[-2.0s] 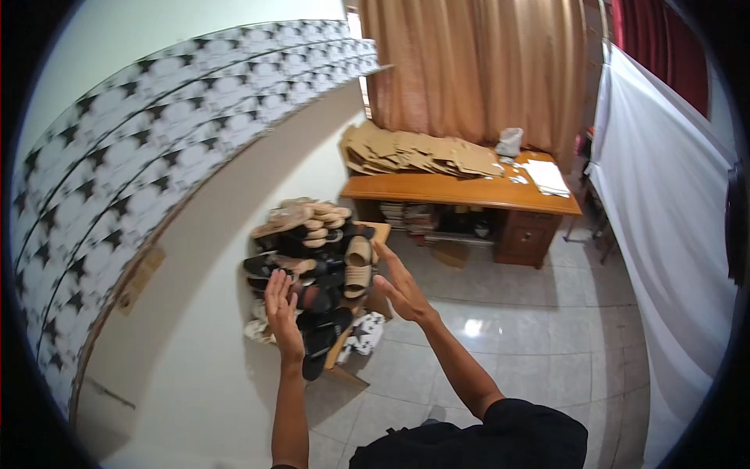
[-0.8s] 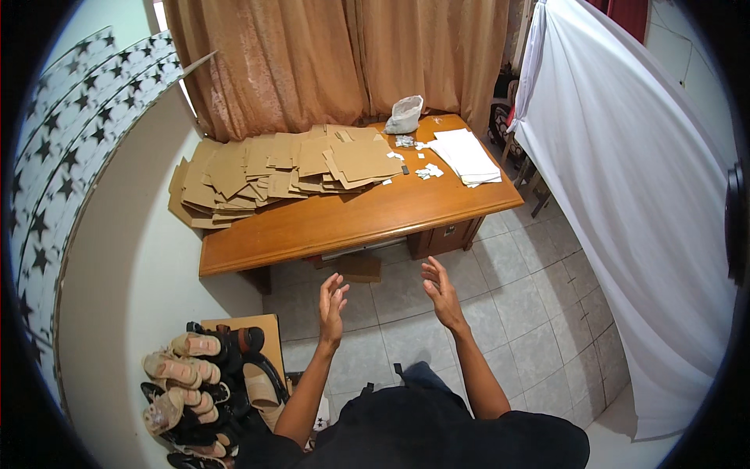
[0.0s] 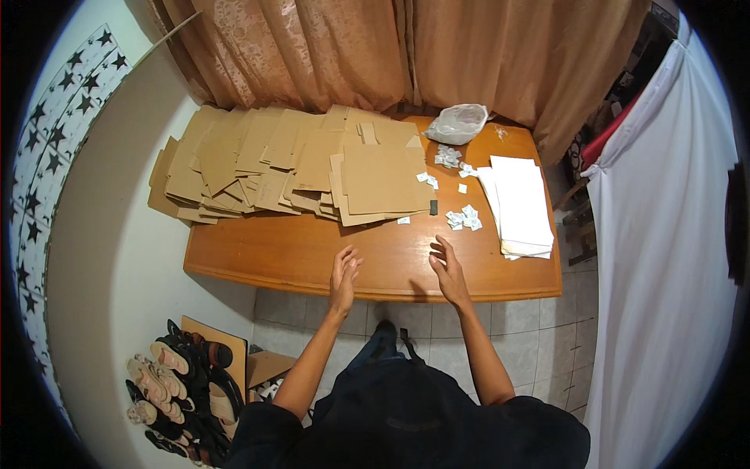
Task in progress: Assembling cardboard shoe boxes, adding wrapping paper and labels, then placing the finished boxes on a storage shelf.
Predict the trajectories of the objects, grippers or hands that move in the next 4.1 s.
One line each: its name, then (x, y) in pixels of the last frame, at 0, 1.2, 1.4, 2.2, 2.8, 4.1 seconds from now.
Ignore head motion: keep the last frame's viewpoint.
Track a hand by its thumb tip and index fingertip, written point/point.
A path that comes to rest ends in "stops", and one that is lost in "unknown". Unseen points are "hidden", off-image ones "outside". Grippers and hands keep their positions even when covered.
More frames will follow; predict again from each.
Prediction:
brown cardboard shoe box: (384, 179) (382, 181) (382, 176) (358, 129) (396, 146) (470, 220)
left hand: (352, 260)/(351, 247) (356, 206)/(342, 196) (357, 200)/(352, 194) (329, 119)/(335, 118) (381, 179)/(396, 156) (428, 245)/(410, 224)
right hand: (431, 259)/(438, 238) (391, 230)/(397, 198) (390, 224)/(394, 192) (404, 180)/(403, 164) (444, 154)/(436, 155) (477, 238)/(476, 219)

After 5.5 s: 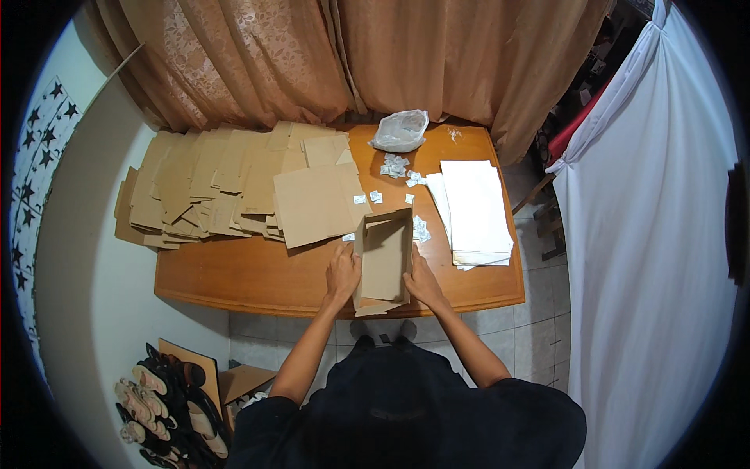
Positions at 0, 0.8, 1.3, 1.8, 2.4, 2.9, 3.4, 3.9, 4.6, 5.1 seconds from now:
left hand: (355, 256)/(354, 245) (368, 258)/(364, 243) (388, 244)/(381, 214) (399, 233)/(376, 200) (383, 264)/(374, 232) (391, 265)/(386, 221) (383, 258)/(382, 210) (380, 307)/(383, 289) (380, 296)/(378, 289) (378, 289)/(376, 276)
right hand: (405, 276)/(418, 244) (404, 234)/(399, 205) (409, 252)/(403, 226) (385, 307)/(403, 250) (384, 324)/(397, 260) (383, 323)/(392, 265) (384, 324)/(386, 271) (385, 285)/(392, 258) (385, 283)/(395, 248) (383, 275)/(398, 249)

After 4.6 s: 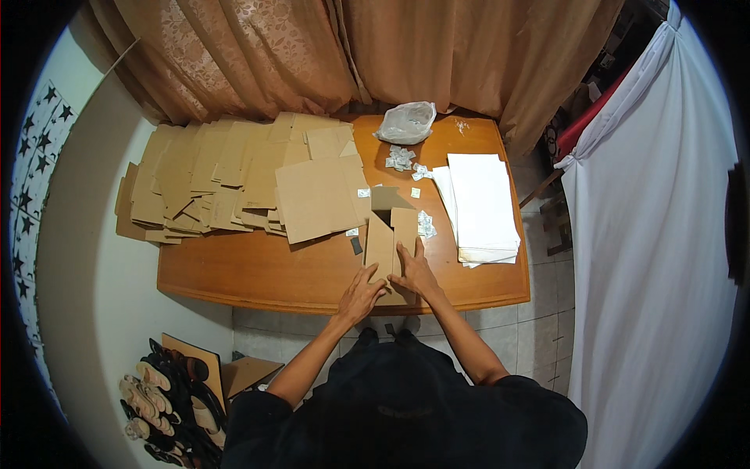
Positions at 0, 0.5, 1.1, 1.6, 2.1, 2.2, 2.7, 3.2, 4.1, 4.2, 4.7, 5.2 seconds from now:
left hand: (385, 293)/(383, 286) (383, 285)/(381, 272) (381, 284)/(379, 277) (385, 284)/(383, 274) (381, 209)/(387, 195) (383, 204)/(392, 192) (382, 234)/(389, 229) (381, 239)/(384, 235) (394, 273)/(370, 233) (398, 274)/(371, 234) (377, 247)/(378, 221) (379, 253)/(383, 233)
right hand: (390, 279)/(401, 243) (389, 271)/(404, 244) (394, 270)/(406, 239) (389, 269)/(405, 240) (389, 266)/(403, 242) (390, 260)/(403, 241) (392, 250)/(404, 232) (393, 250)/(404, 231) (400, 259)/(418, 240) (398, 259)/(414, 242) (390, 261)/(416, 234) (392, 258)/(405, 233)

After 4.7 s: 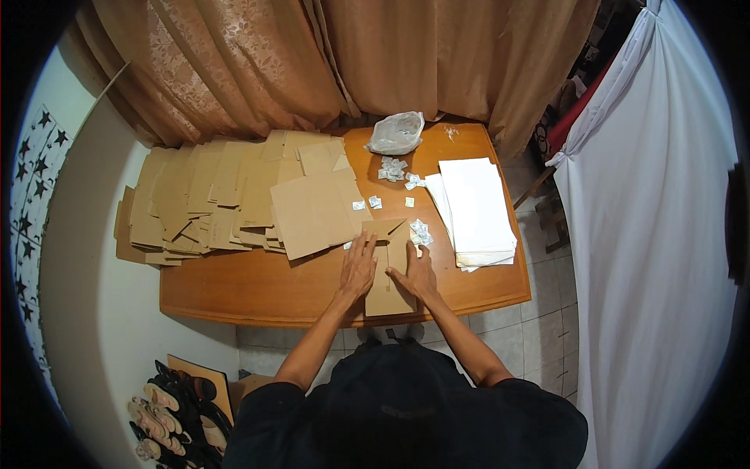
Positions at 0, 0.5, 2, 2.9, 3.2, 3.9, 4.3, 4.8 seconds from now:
brown cardboard shoe box: (389, 267) (389, 266) (400, 237) (383, 240) (375, 256) (382, 259) (383, 257) (377, 255)
left hand: (375, 259)/(373, 233) (377, 265)/(379, 245) (404, 273)/(379, 228) (390, 305)/(410, 294) (396, 324)/(408, 306) (353, 297)/(344, 290) (359, 302)/(339, 286) (349, 302)/(337, 282)
right hand: (388, 272)/(413, 244) (390, 269)/(402, 243) (432, 240)/(426, 235) (447, 259)/(430, 256) (436, 270)/(426, 267) (427, 271)/(430, 260) (428, 271)/(437, 259) (414, 285)/(428, 259)

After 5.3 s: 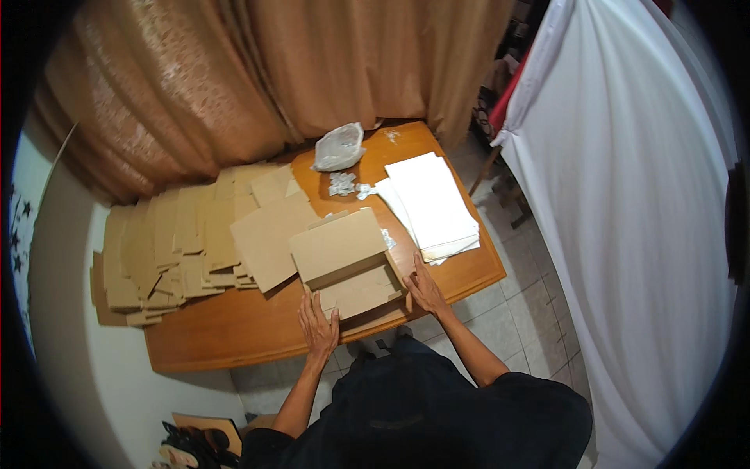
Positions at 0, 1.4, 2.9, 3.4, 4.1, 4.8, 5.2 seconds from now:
white wrapping paper sheet: (430, 203) (425, 208) (440, 175) (397, 229) (353, 274) stops
left hand: (334, 312)/(314, 295) (411, 234)/(396, 230) (394, 189)/(375, 179) (342, 217)/(339, 215) (301, 282)/(301, 283) (317, 287)/(311, 279) (342, 301)/(334, 279)
right hand: (404, 278)/(418, 255) (449, 221)/(457, 205) (464, 180)/(461, 178) (436, 200)/(434, 199) (400, 248)/(405, 237) (386, 259)/(381, 247) (374, 278)/(363, 268)

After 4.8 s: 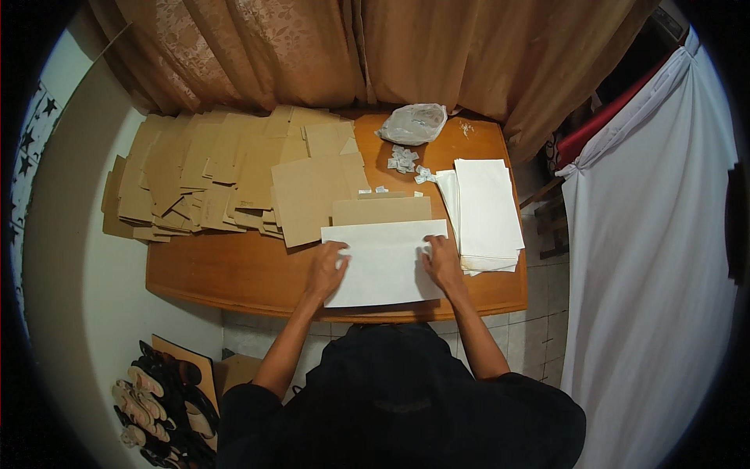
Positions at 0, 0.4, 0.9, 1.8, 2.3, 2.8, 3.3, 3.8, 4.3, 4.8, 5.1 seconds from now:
brown cardboard shoe box: (381, 215) (381, 215) (381, 215) (381, 215) (381, 215) (381, 215) (366, 249) (332, 247) stops
white wrapping paper sheet: (384, 264) (384, 258) (385, 275) (382, 280) (385, 281) (332, 275) stops
left hand: (348, 260)/(345, 250) (366, 280)/(367, 255) (370, 300)/(366, 275) (366, 295)/(370, 271) (370, 285)/(367, 268) (376, 273)/(370, 268) (325, 281)/(320, 275) (302, 282)/(289, 270) (408, 248)/(404, 238) (423, 244)/(419, 240) (422, 246)/(420, 242)
right hand: (426, 254)/(427, 240) (406, 267)/(399, 254) (403, 273)/(396, 259) (399, 276)/(398, 266) (402, 272)/(406, 269) (408, 264)/(413, 255) (413, 271)/(419, 259) (383, 257)/(390, 244) (437, 258)/(442, 251) (434, 248)/(440, 236) (429, 248)/(436, 235)

